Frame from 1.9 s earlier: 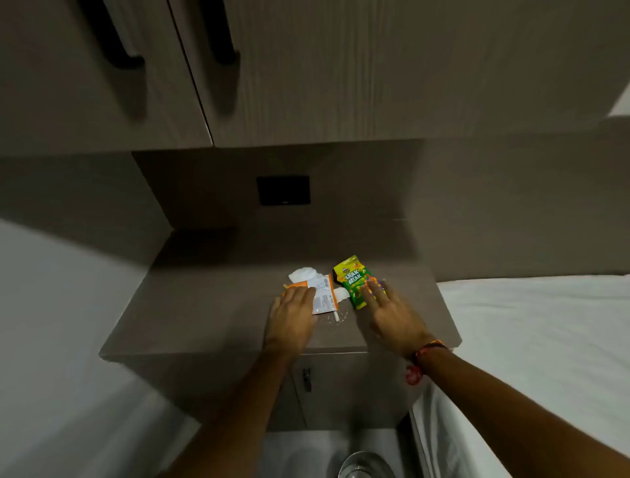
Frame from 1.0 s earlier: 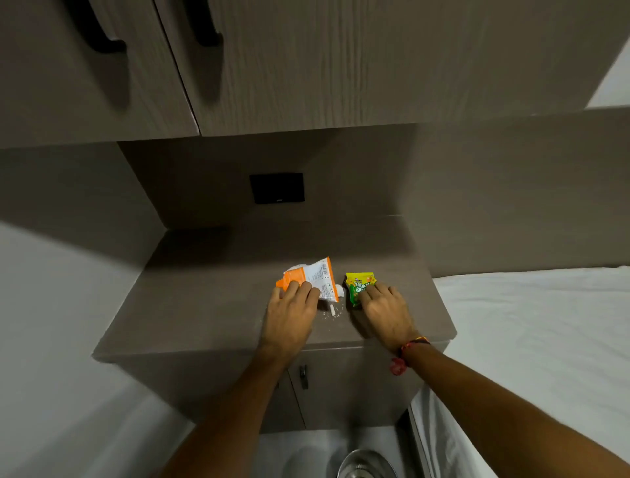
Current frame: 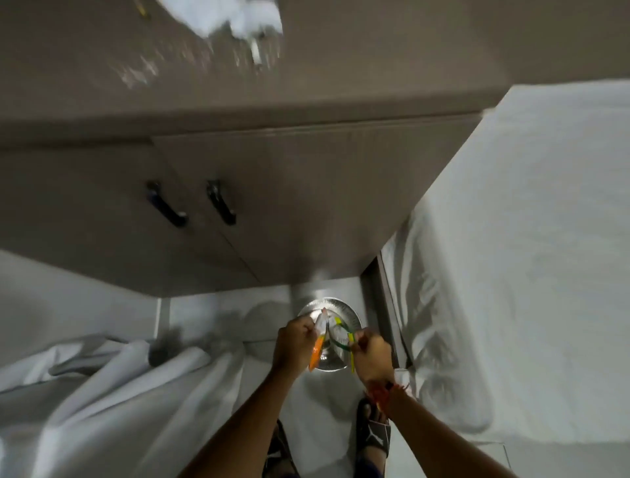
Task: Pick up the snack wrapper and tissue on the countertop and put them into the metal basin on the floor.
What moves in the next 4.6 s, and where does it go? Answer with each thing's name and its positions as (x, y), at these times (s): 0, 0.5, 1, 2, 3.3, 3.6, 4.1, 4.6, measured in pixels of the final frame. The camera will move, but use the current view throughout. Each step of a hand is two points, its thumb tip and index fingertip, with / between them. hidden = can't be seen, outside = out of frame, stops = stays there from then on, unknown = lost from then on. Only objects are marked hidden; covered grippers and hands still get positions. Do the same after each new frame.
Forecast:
orange and white snack wrapper: (318, 343) (323, 358) stops
green and yellow snack wrapper: (344, 337) (330, 338) stops
larger white tissue: (202, 14) (202, 14) (202, 14) outside (321, 337) (314, 335) (309, 342) (309, 342)
small round white tissue: (256, 18) (256, 18) (256, 18) outside (339, 350) hidden hidden hidden
left hand: (317, 329)/(316, 334) (307, 333)/(308, 329) (257, 215)/(266, 196) outside (309, 353)/(314, 341) (299, 336)/(304, 330) (225, 158)/(248, 155) outside
right hand: (350, 347)/(351, 344) (346, 333)/(344, 332) (315, 205)/(306, 203) outside (344, 350)/(347, 340) (346, 337)/(348, 325) (297, 150)/(301, 157) (237, 16)/(274, 19)

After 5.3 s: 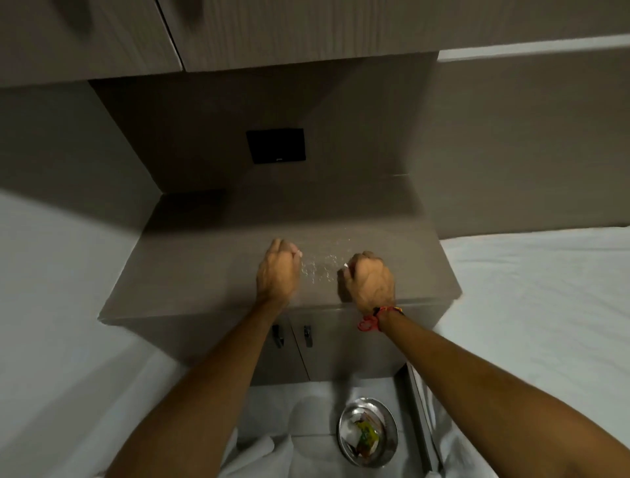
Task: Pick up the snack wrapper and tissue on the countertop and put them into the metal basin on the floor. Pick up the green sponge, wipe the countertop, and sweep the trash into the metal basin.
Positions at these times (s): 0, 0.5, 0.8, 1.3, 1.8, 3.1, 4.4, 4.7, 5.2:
tiny yellow scrap: (298, 254) (374, 374) hidden hidden hidden hidden hidden hidden hidden
small white stick: (346, 266) (393, 375) hidden hidden hidden hidden hidden hidden hidden
green sponge: outside outside outside outside outside (193, 439) (351, 447) (351, 425) (328, 302)
metal basin: (367, 432) (367, 432) (367, 432) (367, 432) (367, 432) (367, 432) (369, 448) (373, 454) (343, 390)
left hand: (298, 251)/(297, 255) (374, 374)/(371, 376) (364, 428)/(362, 427) (359, 433)/(355, 433) (299, 430)/(289, 412) (193, 477)/(179, 439) (345, 459)/(348, 435) (343, 447)/(348, 414) (315, 334)/(327, 289)
right hand: (345, 265)/(354, 269) (395, 377)/(401, 389) (390, 426)/(392, 431) (383, 436)/(386, 437) (320, 451)/(309, 424) (235, 449)/(223, 414) outside/(389, 472) (413, 474)/(408, 476) (395, 432)/(401, 438)

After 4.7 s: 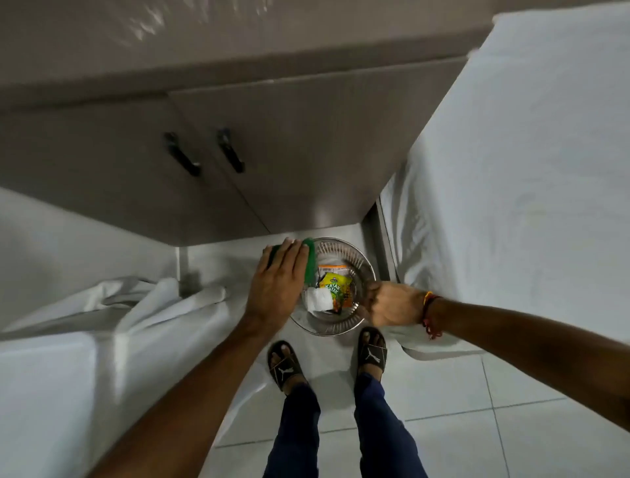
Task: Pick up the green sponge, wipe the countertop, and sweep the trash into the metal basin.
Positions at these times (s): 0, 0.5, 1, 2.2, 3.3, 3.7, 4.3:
green sponge: (303, 259) (213, 13) outside (265, 166) outside (296, 108) outside
metal basin: (330, 286) (270, 203) (271, 186) (270, 184) (301, 179) (312, 186) (306, 187)
left hand: (293, 282)/(298, 248) (182, 77)/outside (7, 19)/outside (245, 165)/(245, 97) outside (253, 134)/(328, 73) outside
right hand: (372, 299)/(367, 301) (347, 245)/(357, 254) (331, 238)/(324, 234) (331, 231)/(334, 232) (370, 229)/(362, 222) (375, 225)/(377, 228) (382, 241)/(380, 240)

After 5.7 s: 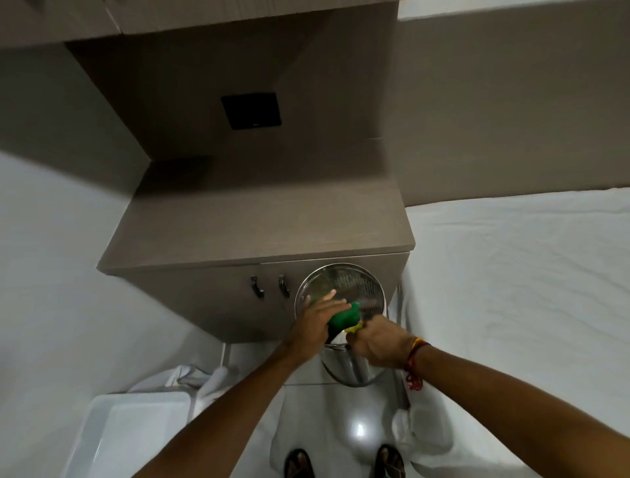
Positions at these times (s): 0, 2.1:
green sponge: (344, 318) (304, 361)
metal basin: (342, 311) (334, 356)
left hand: (321, 325)/(347, 301) (296, 374)/(298, 362)
right hand: (371, 350)/(371, 351) (311, 349)/(308, 370)

